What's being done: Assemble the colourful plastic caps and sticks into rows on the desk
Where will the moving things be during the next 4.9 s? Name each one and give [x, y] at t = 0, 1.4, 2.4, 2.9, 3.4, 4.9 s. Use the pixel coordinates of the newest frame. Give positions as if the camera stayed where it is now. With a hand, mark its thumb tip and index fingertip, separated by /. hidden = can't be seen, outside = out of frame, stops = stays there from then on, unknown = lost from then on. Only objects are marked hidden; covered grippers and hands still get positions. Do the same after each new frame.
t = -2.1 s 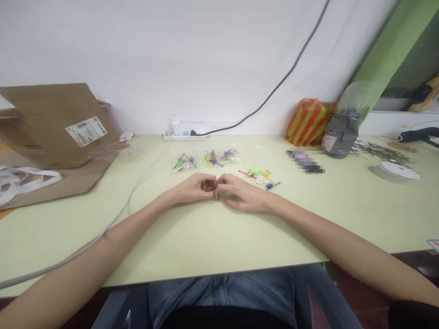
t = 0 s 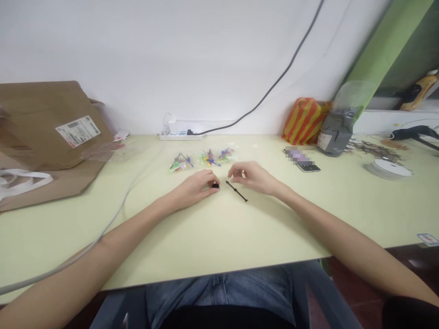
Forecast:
black plastic cap: [215, 186] [219, 189] hidden hidden [217, 194] [217, 194]
black plastic stick: [237, 191] [228, 192] [226, 196] stops
red plastic cap: hidden hidden [248, 172] [240, 161] [219, 174] [227, 176]
red plastic stick: hidden hidden [243, 172] [239, 159] [220, 166] [231, 169]
left hand: [218, 189]/[219, 188] [220, 195]/[223, 191] [223, 191]/[228, 188] [223, 189]/[227, 185] [222, 180]/[224, 177] [222, 184]/[223, 172]
right hand: [232, 181]/[229, 180] [230, 193]/[229, 196] [252, 171]/[250, 171] [242, 161]/[243, 165] [224, 176]/[223, 173] [227, 169]/[233, 176]

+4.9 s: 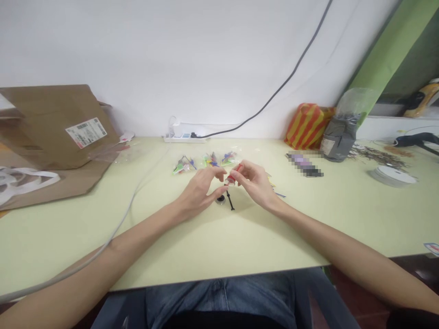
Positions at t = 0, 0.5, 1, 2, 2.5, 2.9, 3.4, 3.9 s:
red plastic cap: [230, 179] [226, 180] [226, 184] [226, 190] [220, 178] [218, 183] [220, 188] [221, 189]
red plastic stick: [235, 173] [228, 181] [228, 178] [228, 184] [236, 180] [239, 186] [239, 195] [240, 195]
left hand: [225, 187]/[227, 175] [229, 194]/[226, 185] [226, 188]/[227, 187] [230, 195]/[230, 196] [221, 181]/[224, 178] [221, 186]/[222, 185] [224, 189]/[225, 191] [226, 203]/[230, 191]
right hand: [230, 172]/[236, 179] [224, 183]/[232, 187] [226, 181]/[231, 184] [227, 186]/[232, 187] [231, 175]/[240, 180] [231, 179]/[239, 184] [235, 187]/[242, 193] [237, 187]/[239, 192]

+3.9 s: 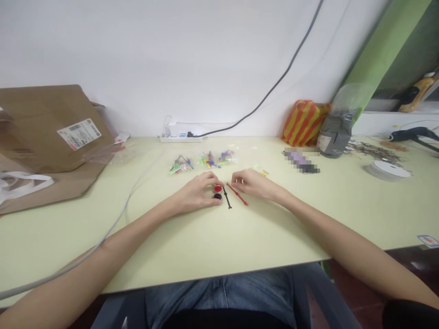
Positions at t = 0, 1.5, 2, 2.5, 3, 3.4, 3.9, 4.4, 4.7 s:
red plastic stick: [237, 194] [233, 198] [232, 198] [232, 195] [241, 198] [234, 195] [230, 196] stops
left hand: [223, 201]/[227, 190] [225, 200]/[224, 189] [224, 199]/[225, 188] [216, 182]/[219, 183] [219, 185]/[219, 186] [219, 185]/[219, 186] [217, 183]/[221, 183] [215, 183]/[220, 182] [213, 183]/[219, 181]
right hand: [234, 185]/[236, 190] [228, 192]/[226, 195] [230, 190]/[229, 195] [237, 191]/[234, 193] [241, 192]/[241, 198] [240, 190]/[237, 191] [233, 193]/[233, 195] [245, 175]/[240, 177] [257, 172]/[251, 174]

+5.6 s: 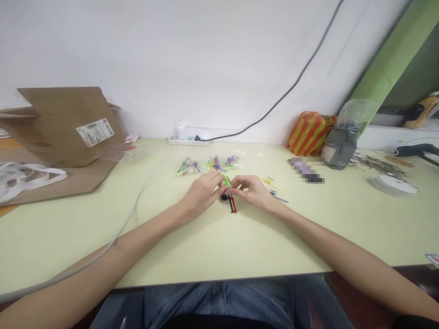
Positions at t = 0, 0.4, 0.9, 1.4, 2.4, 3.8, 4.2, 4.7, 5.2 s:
green plastic cap: [226, 181] [225, 187] [222, 184] [219, 181] [218, 184] [226, 200] [225, 207] stops
green plastic stick: [228, 185] [228, 186] [241, 183] [250, 201] [240, 198] [241, 202] stops
left hand: [228, 186]/[225, 190] [228, 192]/[227, 189] [228, 192]/[229, 194] [223, 184]/[220, 185] [224, 188]/[219, 186] [220, 179]/[221, 184] [222, 180]/[226, 181] stops
right hand: [227, 191]/[229, 192] [227, 192]/[230, 191] [234, 193]/[239, 194] [242, 187]/[251, 195] [242, 198]/[241, 199] [230, 199]/[226, 203] [230, 205]/[224, 210] [259, 175]/[259, 177] [267, 176]/[265, 176]

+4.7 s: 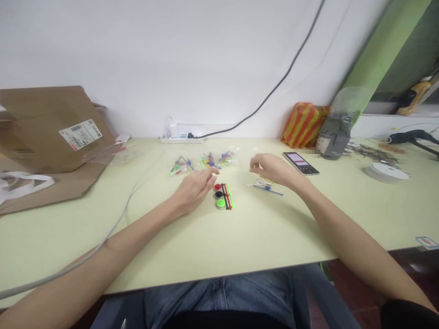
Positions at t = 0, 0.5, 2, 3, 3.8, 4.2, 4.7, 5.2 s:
white plastic cap: [260, 184] [260, 184] [260, 184] hidden [226, 183] [227, 185] [222, 180] [223, 189]
white plastic stick: [254, 186] [254, 186] [254, 186] [239, 177] [221, 190] [223, 186] [224, 177] [228, 179]
left hand: [215, 178]/[219, 177] [217, 179]/[220, 177] [219, 185]/[223, 177] [221, 187]/[224, 182] [219, 181]/[218, 185] [227, 189]/[227, 177] [220, 184]/[226, 174] [226, 194]/[224, 191]
right hand: [253, 170]/[254, 172] [261, 171]/[260, 171] [248, 164]/[239, 166] [237, 176]/[240, 177] [226, 175]/[217, 174] [225, 174]/[219, 163] [225, 178]/[229, 176] [224, 186]/[228, 187]

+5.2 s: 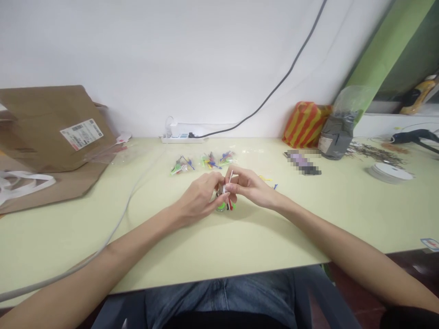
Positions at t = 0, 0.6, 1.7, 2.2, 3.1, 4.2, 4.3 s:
white plastic cap: [224, 189] [222, 186] [222, 187] [223, 186] [219, 182] hidden hidden
white plastic stick: [230, 180] [241, 178] [237, 194] [231, 199] stops
left hand: [227, 194]/[225, 191] [223, 189]/[225, 186] [226, 191]/[226, 189] [224, 189]/[225, 187] [221, 187]/[220, 179] [214, 188]/[227, 190] [214, 189]/[227, 190]
right hand: [226, 187]/[229, 187] [234, 168]/[237, 181] [239, 191]/[238, 194] [228, 187]/[231, 192] [223, 185]/[223, 184] [232, 187]/[229, 190] [232, 189]/[229, 191]

